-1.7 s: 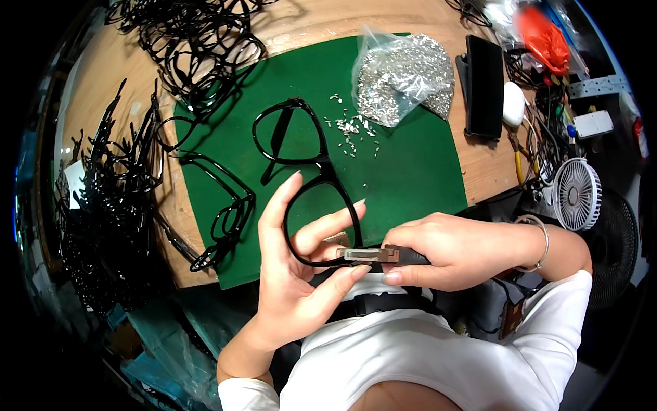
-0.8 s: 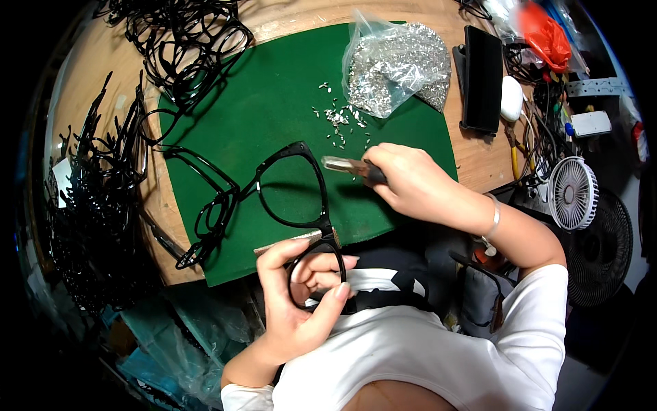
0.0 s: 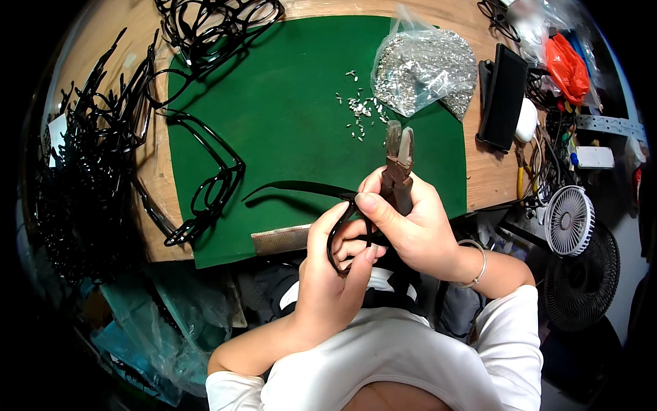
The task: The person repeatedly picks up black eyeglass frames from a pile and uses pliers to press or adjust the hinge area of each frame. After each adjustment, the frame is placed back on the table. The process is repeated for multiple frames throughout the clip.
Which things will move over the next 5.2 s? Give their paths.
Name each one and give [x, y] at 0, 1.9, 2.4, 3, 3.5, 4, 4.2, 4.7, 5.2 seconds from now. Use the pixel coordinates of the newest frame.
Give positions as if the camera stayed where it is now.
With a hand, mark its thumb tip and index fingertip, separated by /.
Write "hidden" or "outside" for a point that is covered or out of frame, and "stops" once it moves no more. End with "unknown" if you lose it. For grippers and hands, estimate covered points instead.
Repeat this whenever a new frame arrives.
metal pliers with dark handles: [397, 173] [398, 191] [372, 195] [405, 154] [381, 157] [424, 164] [451, 193] [428, 177] [405, 254]
black eyeglass frame: [351, 228] [317, 252] [229, 178] [230, 195] stops
black eyeglass frame: hidden hidden [184, 68] [211, 41] [308, 170] [336, 123] [356, 124] [377, 129] [340, 140]
left hand: [367, 251]/[344, 202] [334, 278]/[326, 230] [238, 182]/[211, 152] [139, 32]/[161, 40] [345, 280]/[241, 162] [385, 237]/[302, 132] [400, 220]/[340, 136] [405, 243]/[345, 132] [365, 266]/[300, 146]
right hand: [362, 195]/[366, 200] [392, 224]/[397, 221] [371, 217]/[374, 201] [411, 174]/[412, 158] [401, 168]/[397, 157] [404, 189]/[412, 180] [411, 210]/[417, 201] [406, 228]/[392, 221] [403, 285]/[399, 269]

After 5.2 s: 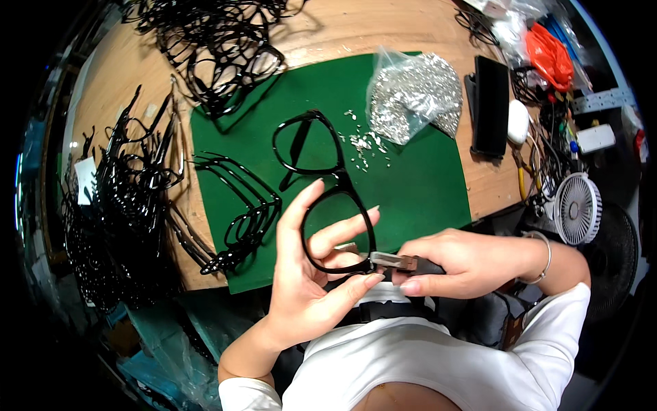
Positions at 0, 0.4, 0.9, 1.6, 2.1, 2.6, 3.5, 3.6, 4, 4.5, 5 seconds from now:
metal pliers with dark handles: [407, 264] [397, 260] [407, 194] [411, 184] [400, 187] [404, 254] [397, 205] [385, 205] [393, 205] [375, 205] [382, 214]
black eyeglass frame: [342, 177] [352, 177] [350, 230] [368, 257] [377, 252] [354, 296] [364, 291] [364, 291] [303, 233] [252, 223] [264, 231]
black eyeglass frame: hidden hidden hidden hidden hidden hidden hidden hidden hidden [223, 88] [247, 76]
left hand: [371, 276]/[311, 185] [377, 267]/[318, 184] [367, 309]/[327, 226] [371, 278]/[368, 265] [391, 269]/[370, 223] [356, 305]/[359, 258] [364, 295]/[363, 246] [366, 295]/[365, 246] [330, 242]/[310, 205] [267, 221]/[240, 194] [249, 89]/[242, 92]
right hand: [404, 289]/[405, 278] [399, 278]/[416, 260] [407, 211]/[410, 197] [396, 208]/[403, 201] [378, 217]/[379, 218] [400, 277]/[401, 266] [396, 232]/[405, 213] [386, 225]/[394, 206] [388, 224]/[395, 208] [371, 225]/[375, 210] [399, 214]/[388, 188]

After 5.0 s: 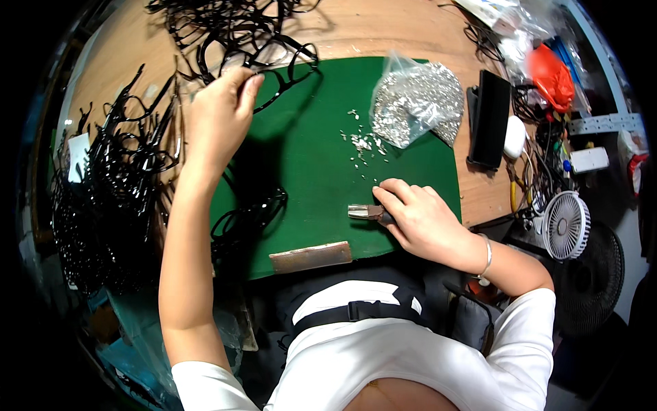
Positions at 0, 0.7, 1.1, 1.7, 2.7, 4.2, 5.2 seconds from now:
metal pliers with dark handles: [376, 214] [366, 170] [432, 207] [412, 192] [387, 266] [415, 201] [414, 199]
black eyeglass frame: [255, 64] [307, 176] [342, 162] [363, 158] [339, 177] [371, 255] [367, 290]
left hand: [255, 77]/[248, 80] [368, 289]/[247, 181] [384, 246]/[319, 172] [393, 252]/[334, 164] [360, 275]/[302, 180] [376, 275]/[360, 226] [369, 301]/[363, 237]
right hand: [393, 216]/[384, 188] [382, 185]/[385, 175] [398, 230]/[401, 225] [392, 233]/[395, 235] [385, 290]/[399, 274] [387, 222]/[391, 218] [394, 237]/[393, 240]

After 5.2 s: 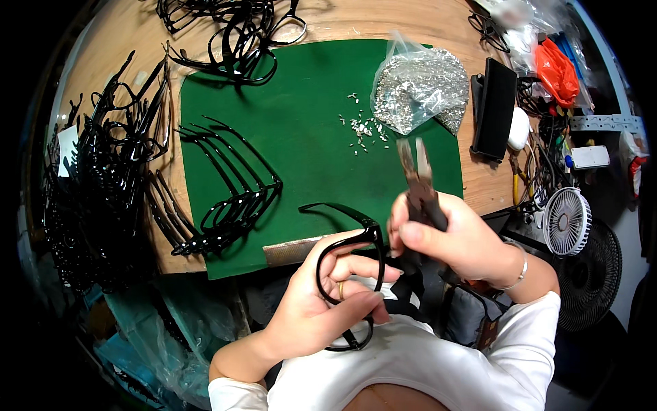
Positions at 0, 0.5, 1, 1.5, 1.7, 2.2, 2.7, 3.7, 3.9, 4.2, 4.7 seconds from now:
metal pliers with dark handles: [422, 190] [402, 255] [404, 245] [390, 186] [391, 189] [374, 191] [386, 179] [371, 188] [359, 196] [365, 213] [355, 165]
black eyeglass frame: [370, 288] [362, 293] [366, 294] [382, 283] [319, 204] [251, 228] hidden hidden hidden hidden hidden
nested stack of black eyeglass frames: [228, 202] [228, 202] [228, 202] [228, 202] [228, 202] [224, 212] [133, 357] [118, 227] [118, 227] hidden hidden
black eyeglass frame: hidden hidden hidden hidden hidden hidden [256, 42] [256, 42] [262, 39] [271, 51] [302, 170]
left hand: [371, 299]/[366, 230] [360, 307]/[370, 260] [367, 299]/[370, 249] [378, 307]/[372, 247] [334, 222]/[310, 177] [249, 236]/[232, 214] [127, 393]/[126, 374] [252, 141]/[248, 112] [298, 90]/[297, 73] [275, 96]/[273, 88] [242, 235]/[236, 223]
right hand: [400, 231]/[398, 234] [400, 284]/[409, 272] [407, 273]/[411, 253] [386, 211]/[388, 195] [386, 211]/[391, 195] [375, 212]/[381, 194] [381, 204]/[386, 195] [360, 210]/[363, 193] [356, 216]/[357, 196] [365, 230]/[364, 213] [384, 175]/[374, 150]

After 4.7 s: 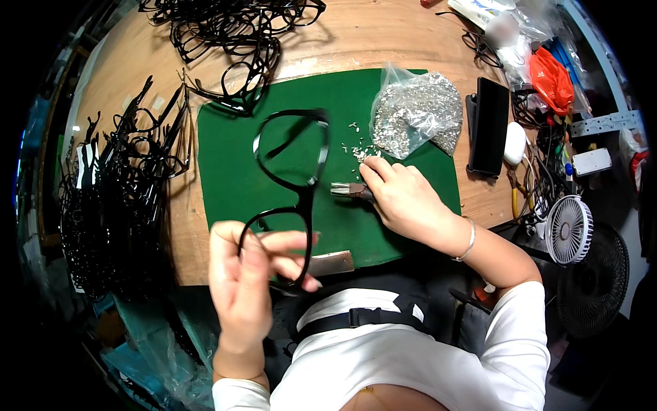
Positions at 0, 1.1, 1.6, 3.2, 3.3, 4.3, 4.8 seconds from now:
metal pliers with dark handles: [357, 190] [404, 210] [397, 223] [378, 257] [382, 250] [380, 215] [363, 202]
black eyeglass frame: [305, 198] [306, 197] [300, 200] [312, 193] [314, 191] [334, 267] [335, 266]
left hand: [257, 250]/[252, 241] [363, 269]/[284, 206] [362, 253]/[291, 212] [341, 273]/[291, 198] [340, 271]/[290, 197] [346, 281]/[329, 249] [354, 287]/[340, 240]
right hand: [384, 198]/[374, 176] [376, 232]/[382, 223] [361, 245]/[368, 238] [376, 281]/[391, 264] [378, 277]/[392, 261] [362, 237]/[367, 227] [343, 235]/[349, 241]

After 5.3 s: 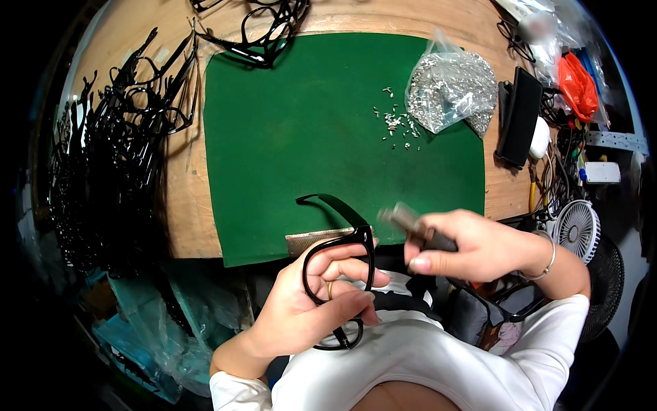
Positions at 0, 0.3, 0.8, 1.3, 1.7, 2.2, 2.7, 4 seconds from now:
metal pliers with dark handles: [422, 232] [406, 246] [410, 237] [402, 185] [397, 190] [400, 189] [402, 195] [450, 165]
black eyeglass frame: [359, 288] [372, 292] [387, 289] [302, 186] [268, 191] stops
black eyeglass frame: hidden hidden hidden [285, 15] [285, 15] outside [294, 17] [389, 153]
black eyeglass frame: [259, 39] [259, 39] [259, 39] [259, 39] [251, 32] [249, 20] [267, 36] [314, 25]
left hand: [359, 301]/[363, 245] [362, 301]/[373, 253] [374, 296]/[378, 242] [318, 215]/[309, 184] [275, 48]/[253, 37] [312, 6]/outside [311, 34]/[302, 32] [411, 256]/[346, 155]
right hand: [413, 264]/[414, 258] [405, 275]/[407, 260] [414, 266]/[424, 246] [399, 207]/[404, 191] [396, 209]/[400, 196] [396, 209]/[401, 194] [400, 215]/[403, 197] [432, 184]/[438, 181]

